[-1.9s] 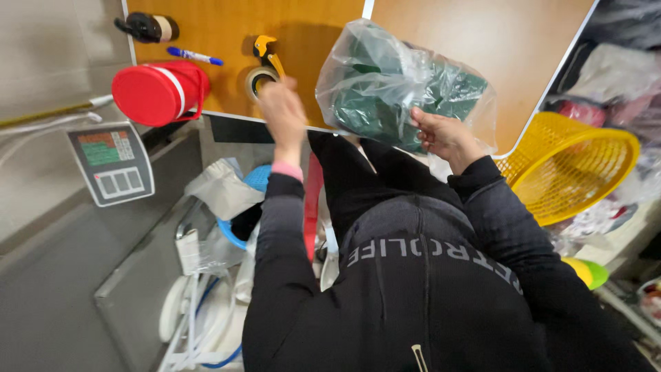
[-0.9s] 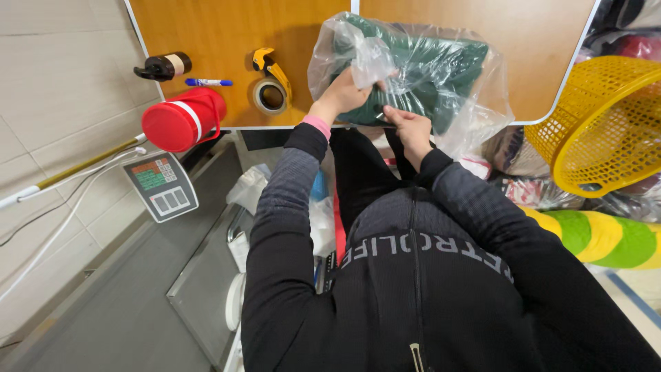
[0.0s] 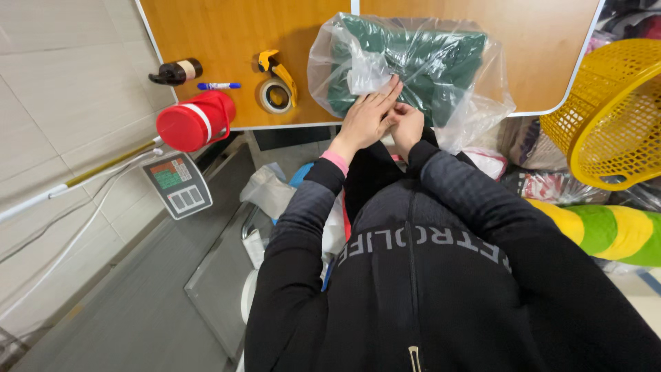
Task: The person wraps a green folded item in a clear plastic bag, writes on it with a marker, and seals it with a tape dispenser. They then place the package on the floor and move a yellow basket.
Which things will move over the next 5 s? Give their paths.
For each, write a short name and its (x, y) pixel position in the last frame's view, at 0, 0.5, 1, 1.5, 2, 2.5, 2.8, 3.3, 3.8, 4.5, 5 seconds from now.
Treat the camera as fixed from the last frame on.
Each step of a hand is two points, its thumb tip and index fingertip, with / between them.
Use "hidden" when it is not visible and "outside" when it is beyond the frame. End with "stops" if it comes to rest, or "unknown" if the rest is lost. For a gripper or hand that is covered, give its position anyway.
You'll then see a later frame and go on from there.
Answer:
green folded item in clear plastic bag: (407, 72) (405, 68) (402, 70) (404, 72) (405, 71) (411, 67) (410, 62) (417, 63) (415, 61) (413, 52) (418, 53)
left hand: (401, 114)/(401, 80) (397, 136)/(394, 95) (400, 138)/(392, 101) (403, 137)/(394, 99) (447, 88)/(465, 63) (457, 97)/(470, 82) (466, 89)/(476, 72) (464, 88)/(474, 70) (466, 91)/(477, 75) (461, 98)/(474, 80) (463, 104)/(476, 85)
right hand: (389, 107)/(387, 102) (415, 122)/(408, 125) (416, 110)/(417, 82) (427, 108)/(434, 73) (416, 121)/(421, 92) (434, 87)/(443, 64) (408, 104)/(412, 85) (402, 113)/(420, 79) (452, 97)/(459, 79) (406, 98)/(430, 67) (437, 123)/(445, 97)

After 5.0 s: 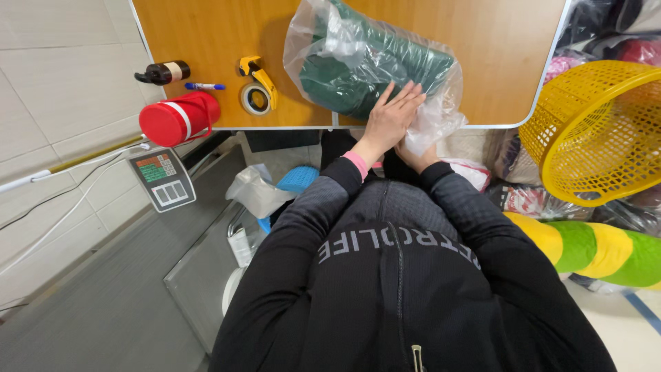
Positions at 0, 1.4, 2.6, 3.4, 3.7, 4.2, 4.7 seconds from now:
green folded item in clear plastic bag: (372, 64) (360, 70) (350, 64) (374, 76) (379, 78) (376, 76) (370, 68)
yellow tape dispenser: (257, 87) (257, 87) (256, 85) (314, 138) (344, 141) (349, 133) (373, 97)
left hand: (411, 112)/(422, 95) (404, 124)/(414, 99) (275, 88)/(259, 95) (309, 164)/(306, 156) (342, 170)/(340, 158) (348, 160)/(349, 153) (371, 117)/(373, 117)
right hand: (394, 130)/(401, 106) (375, 124)/(381, 87) (374, 122)/(391, 83) (384, 132)/(393, 90) (391, 124)/(401, 89) (384, 130)/(399, 89) (385, 132)/(405, 90)

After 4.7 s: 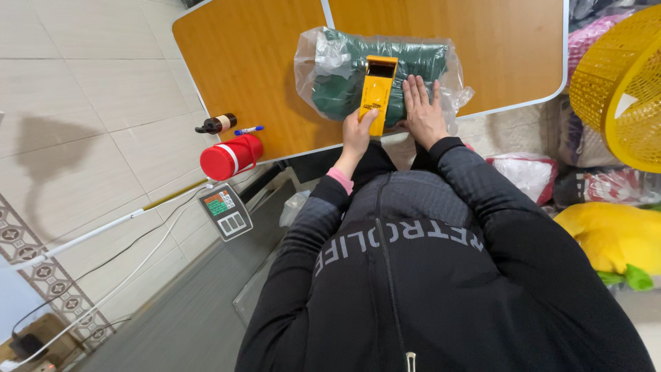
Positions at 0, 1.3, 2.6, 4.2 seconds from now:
yellow tape dispenser: (376, 95) (387, 99) (388, 121) (361, 127)
left hand: (373, 110)/(377, 111) (385, 110)/(381, 126) (380, 144)/(376, 142) (372, 145)/(370, 142)
right hand: (400, 128)/(407, 83) (412, 106)/(409, 80) (407, 87)/(404, 100) unknown

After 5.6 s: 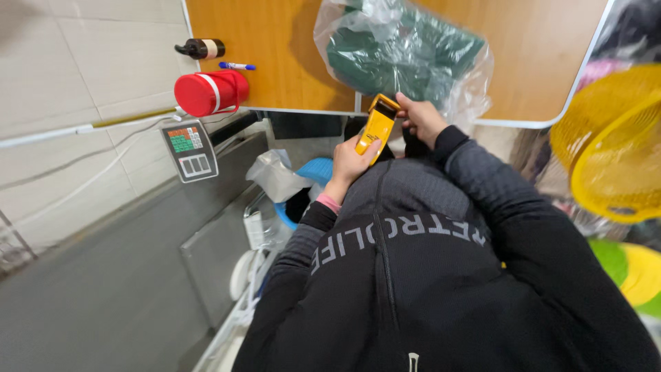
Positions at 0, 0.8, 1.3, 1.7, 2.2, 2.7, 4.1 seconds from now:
green folded item in clear plastic bag: (403, 57) (395, 44) (393, 52) (394, 55) (397, 57) (397, 57) (398, 64)
yellow tape dispenser: (378, 126) (344, 132) (324, 135) (278, 86) (230, 22) (223, 12) (222, 13)
left hand: (379, 143)/(370, 142) (393, 138)/(383, 138) (335, 140)/(329, 146) (287, 98)/(286, 105) (250, 30)/(243, 35) (243, 22)/(230, 21) (300, 52)/(291, 23)
right hand: (399, 96)/(397, 109) (402, 85)/(398, 96) (393, 92)/(397, 105) (387, 94)/(386, 115) (362, 118)/(371, 124) (353, 135)/(362, 135) (447, 125)/(467, 133)

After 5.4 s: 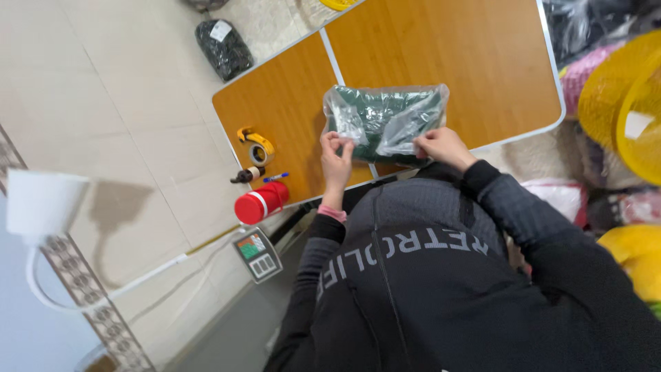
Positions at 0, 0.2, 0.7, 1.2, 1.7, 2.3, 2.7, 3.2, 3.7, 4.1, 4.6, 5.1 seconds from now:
green folded item in clear plastic bag: (385, 122) (386, 120) (386, 120) (386, 132) (383, 132) (405, 133) (418, 125) (413, 121) (444, 120) (489, 114) (508, 108) (511, 95)
left hand: (350, 140)/(338, 133) (370, 144)/(356, 125) (387, 140)/(376, 143) (376, 138)/(372, 144) (375, 134)/(369, 143) (378, 115)/(378, 111) (375, 111)/(378, 110) (378, 95)/(378, 90) (428, 101)/(418, 116) (496, 106)/(475, 116) (523, 91)/(496, 102) (521, 94)/(500, 101)
right hand: (416, 140)/(419, 152) (407, 138)/(411, 150) (406, 144)/(408, 155) (452, 174)/(459, 175) (481, 242)/(490, 246) (547, 190)/(544, 190) (632, 154)/(627, 152) (567, 210)/(566, 210) (564, 209)/(566, 206) (570, 228)/(571, 226) (623, 226)/(622, 223) (626, 218)/(623, 217)

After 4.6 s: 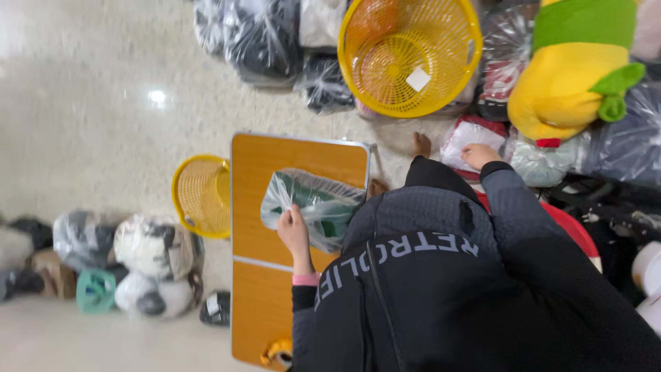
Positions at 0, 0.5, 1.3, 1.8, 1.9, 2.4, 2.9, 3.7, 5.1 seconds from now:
green folded item in clear plastic bag: (313, 207) (302, 204) (275, 243) (254, 246) (252, 244) (247, 237) (259, 217) (260, 213) (404, 157)
left hand: (295, 207)/(296, 222) (297, 209)/(298, 219) (288, 226)/(288, 230) (253, 233)/(256, 238) (249, 233)/(252, 239) (240, 227)/(245, 232) (237, 231)/(246, 235) (238, 215)/(247, 232) (402, 179)/(398, 176)
right hand: (456, 154)/(459, 149) (455, 145)/(459, 141) (404, 172)/(407, 164) (398, 179)/(402, 171) (398, 179)/(401, 171) (402, 182)/(406, 175) (396, 155)/(400, 149) (405, 223)/(409, 218) (415, 280)/(413, 276)

